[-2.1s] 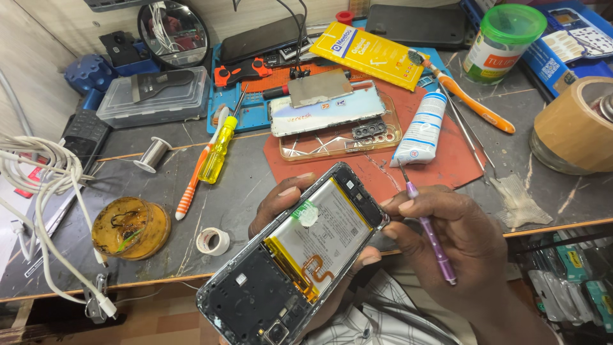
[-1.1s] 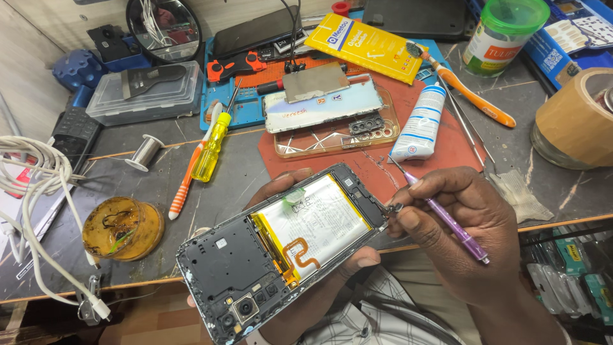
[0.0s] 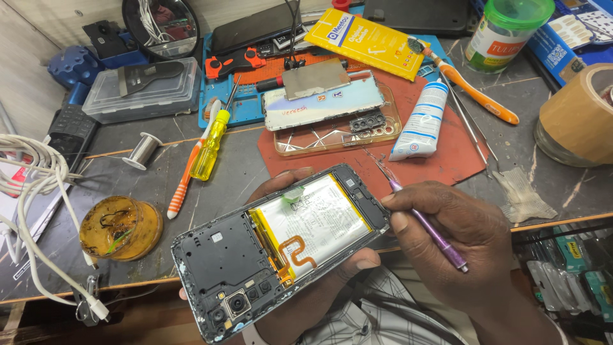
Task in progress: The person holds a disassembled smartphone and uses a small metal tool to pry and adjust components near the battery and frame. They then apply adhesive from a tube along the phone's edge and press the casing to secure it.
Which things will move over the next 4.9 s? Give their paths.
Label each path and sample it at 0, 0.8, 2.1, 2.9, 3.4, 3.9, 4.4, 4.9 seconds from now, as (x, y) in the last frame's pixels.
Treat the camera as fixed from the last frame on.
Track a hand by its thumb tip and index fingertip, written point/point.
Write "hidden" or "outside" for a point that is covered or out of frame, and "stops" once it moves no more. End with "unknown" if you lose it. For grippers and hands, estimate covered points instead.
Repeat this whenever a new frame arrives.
disassembled smartphone: (280, 248) (280, 250) (284, 252) (295, 260) (295, 257) (302, 262) (291, 253) (281, 248)
purple metal pry tool: (423, 220) (445, 216) (428, 199) (428, 185) (430, 197) (427, 198) (431, 213) (424, 223)
left hand: (363, 263)/(295, 179) (369, 261)/(291, 179) (363, 271)/(291, 184) (384, 258)/(291, 196) (383, 257)/(289, 197) (385, 261)/(300, 203) (378, 262)/(288, 198) (365, 256)/(288, 180)
right hand: (400, 219)/(393, 205) (420, 207)/(410, 193) (401, 217)/(393, 186) (394, 209)/(389, 189) (403, 212)/(390, 196) (397, 215)/(383, 193) (402, 222)/(390, 206) (393, 220)/(384, 204)

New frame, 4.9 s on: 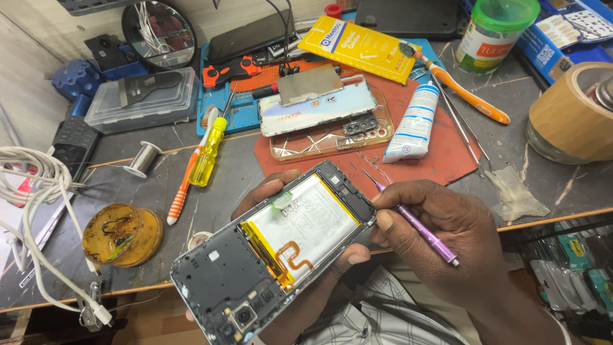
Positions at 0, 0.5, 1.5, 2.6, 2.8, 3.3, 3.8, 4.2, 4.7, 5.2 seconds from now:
disassembled smartphone: (275, 251) (269, 246) (272, 256) (271, 201) (272, 200) (266, 200) (266, 199) (259, 196) stops
purple metal pry tool: (417, 224) (408, 240) (414, 220) (403, 235) (395, 248) (380, 264) (380, 249) (371, 260) (358, 268) (362, 263)
left hand: (357, 257)/(282, 184) (355, 249)/(287, 178) (350, 259)/(273, 186) (327, 226)/(323, 180) (325, 226)/(327, 187) (328, 227)/(320, 185) (328, 229)/(325, 185) (328, 226)/(326, 187) (329, 226)/(332, 196) (325, 223)/(329, 195)
right hand: (386, 222)/(378, 206) (379, 230)/(377, 204) (380, 216)/(376, 210) (368, 216)/(371, 201) (363, 219)/(369, 202) (355, 231)/(359, 212) (357, 227)/(361, 210) (349, 225)/(357, 212) (348, 226)/(350, 212) (346, 225)/(355, 210)

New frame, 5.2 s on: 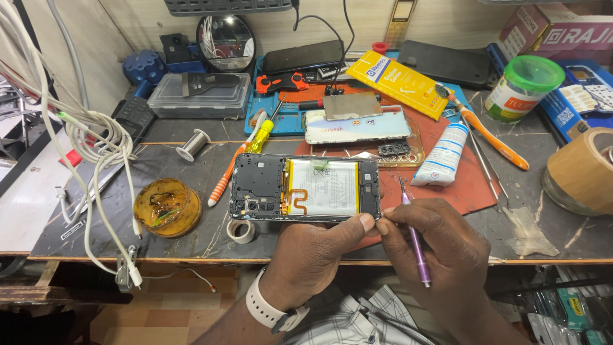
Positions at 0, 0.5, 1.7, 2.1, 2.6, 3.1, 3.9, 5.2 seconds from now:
purple metal pry tool: (415, 238) (411, 239) (520, 162) (494, 169) (460, 178) (427, 187) stops
white and blue adhesive tube: (442, 155) (442, 155) (442, 155) (438, 150) (457, 145) (512, 199) (492, 211) (460, 209)
left hand: (362, 220)/(367, 198) (361, 221)/(365, 200) (337, 198)/(348, 193) (338, 200)/(347, 193) (339, 196)/(347, 196) (338, 195)/(350, 187) (343, 195)/(355, 188) (342, 195)/(358, 195)
right hand: (382, 224)/(394, 211) (380, 225)/(387, 210) (495, 181)/(521, 190) (425, 193)/(421, 144) (450, 188)/(444, 153) (550, 200)/(556, 179) (521, 215)/(515, 198) (488, 221)/(494, 197)

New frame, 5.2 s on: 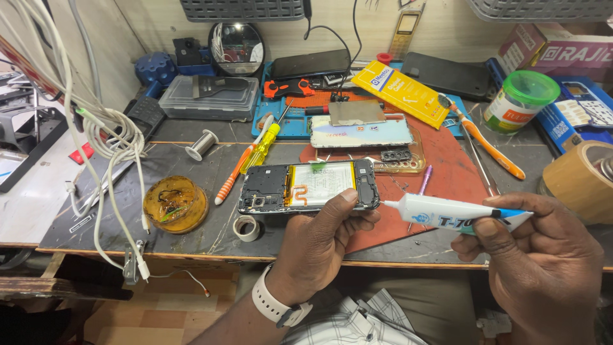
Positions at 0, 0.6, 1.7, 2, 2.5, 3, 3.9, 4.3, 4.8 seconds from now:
white and blue adhesive tube: (458, 215) (457, 222) (463, 218) (463, 220) (462, 222) (461, 220) (468, 201) (464, 170) (463, 178)
tiny phone frame fragment: (418, 242) (418, 242) (418, 242) (418, 242) (418, 242) (418, 242) (418, 242) (418, 242) (413, 220)
left hand: (346, 197)/(361, 197) (348, 196)/(365, 195) (348, 196)/(366, 196) (347, 195)/(365, 195) (346, 196)/(365, 197) (344, 195)/(364, 196) (345, 195)/(362, 194) (346, 197)/(361, 194) (354, 204)/(368, 208)
right hand: (485, 225)/(491, 203) (484, 230)/(490, 209) (487, 226)/(495, 206) (490, 231)/(496, 210) (487, 231)/(494, 212) (487, 231)/(497, 211) (495, 208)/(502, 189) (492, 196)/(485, 167) (409, 225)/(416, 207)

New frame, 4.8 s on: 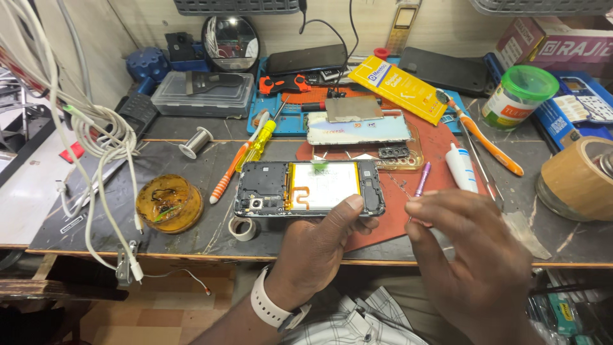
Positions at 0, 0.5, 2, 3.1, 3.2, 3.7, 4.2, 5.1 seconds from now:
tiny phone frame fragment: (412, 219) (381, 213) hidden hidden hidden hidden hidden hidden
right hand: (408, 226)/(415, 208) (385, 221)/(388, 207) (379, 220)/(391, 205) (375, 222)/(385, 210) stops

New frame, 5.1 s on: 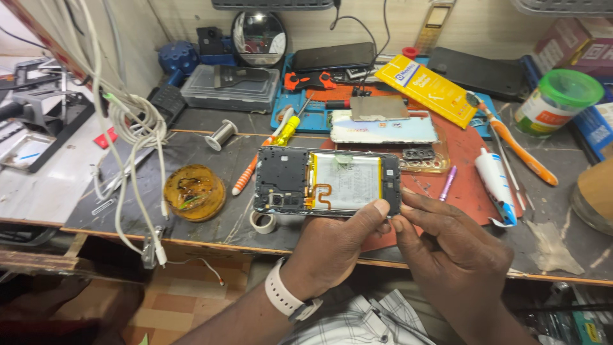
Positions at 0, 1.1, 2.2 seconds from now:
left hand: (379, 208)/(387, 208) (377, 210)/(379, 194) (395, 225)/(404, 207)
right hand: (397, 223)/(408, 211) (410, 230)/(419, 199) (410, 223)/(418, 210)

